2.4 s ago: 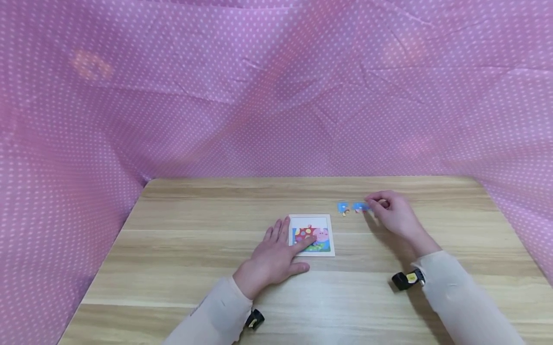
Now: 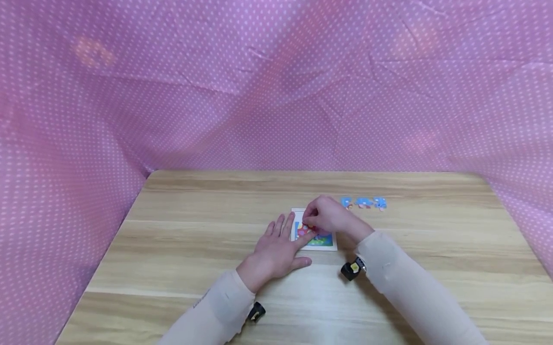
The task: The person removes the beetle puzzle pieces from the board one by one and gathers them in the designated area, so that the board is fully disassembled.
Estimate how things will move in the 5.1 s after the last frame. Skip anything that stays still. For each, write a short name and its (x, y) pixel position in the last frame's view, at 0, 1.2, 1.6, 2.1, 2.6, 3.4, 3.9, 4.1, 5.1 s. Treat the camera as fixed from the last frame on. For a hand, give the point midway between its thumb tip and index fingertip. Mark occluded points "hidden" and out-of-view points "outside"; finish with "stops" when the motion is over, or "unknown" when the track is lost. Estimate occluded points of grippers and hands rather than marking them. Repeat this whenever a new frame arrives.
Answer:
blue-edged puzzle piece with red and yellow pattern: (301, 228) (301, 228) (301, 228) (302, 227) (309, 221) (334, 215) (344, 217) stops
right hand: (300, 223) (300, 224) (300, 223) (299, 221) (307, 214) (336, 211) (344, 213) stops

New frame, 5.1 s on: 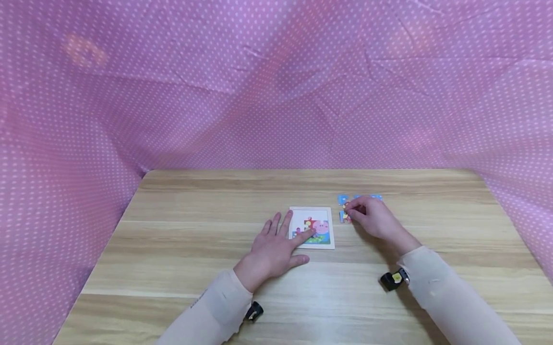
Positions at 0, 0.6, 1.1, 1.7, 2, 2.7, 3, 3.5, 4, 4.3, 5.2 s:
right hand: (343, 210) (343, 210) (342, 210) (342, 211) (342, 211) (326, 213) (316, 213) (309, 217) stops

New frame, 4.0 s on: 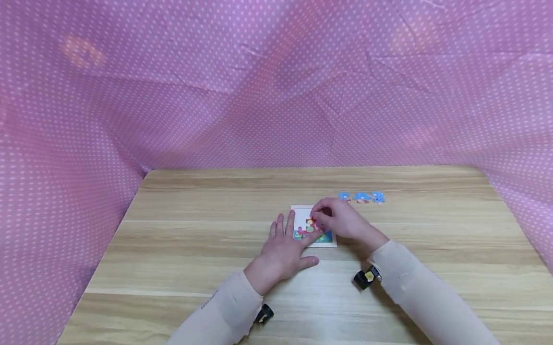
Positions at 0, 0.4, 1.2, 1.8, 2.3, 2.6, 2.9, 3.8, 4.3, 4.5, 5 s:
red puzzle piece with yellow and green spots: (310, 225) (310, 225) (310, 227) (308, 224) (308, 225) (308, 225) (309, 225) (323, 219) (333, 217) (338, 216) (350, 215)
right hand: (308, 216) (308, 218) (306, 219) (306, 217) (306, 217) (304, 217) (304, 218) (321, 209) (331, 208) (334, 207) (346, 205)

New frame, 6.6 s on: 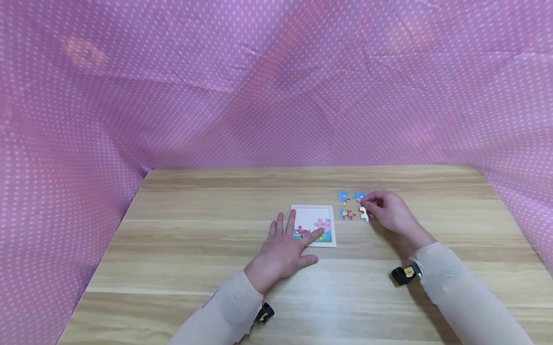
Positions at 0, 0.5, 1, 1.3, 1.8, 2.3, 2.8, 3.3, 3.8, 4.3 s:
right hand: (358, 204) (358, 203) (359, 203) (359, 203) (346, 208) (329, 215) (321, 218) (321, 218) (317, 220) (316, 221)

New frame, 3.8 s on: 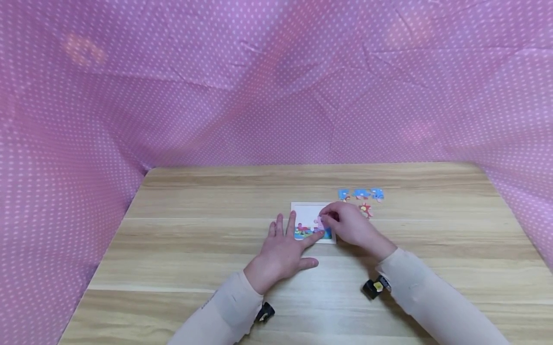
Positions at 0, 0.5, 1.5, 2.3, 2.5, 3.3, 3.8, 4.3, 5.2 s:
pink puzzle piece with beetle face: (321, 222) (320, 222) (320, 221) (330, 218) (340, 216) (358, 210) (369, 207) (380, 208) (380, 210)
right hand: (317, 218) (316, 219) (317, 218) (328, 213) (335, 212) (356, 205) (365, 203) (374, 204) (374, 205)

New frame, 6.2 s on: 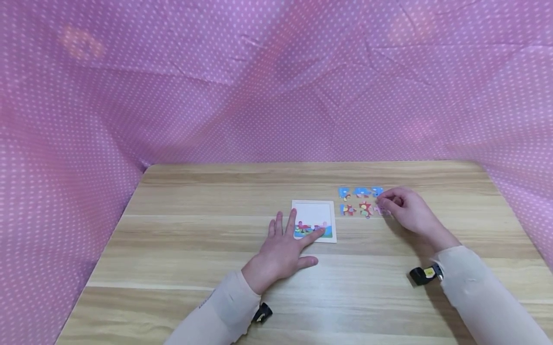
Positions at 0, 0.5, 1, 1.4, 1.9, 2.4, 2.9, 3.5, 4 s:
right hand: (375, 200) (362, 204) (327, 215) (311, 216) (301, 218) (299, 220) stops

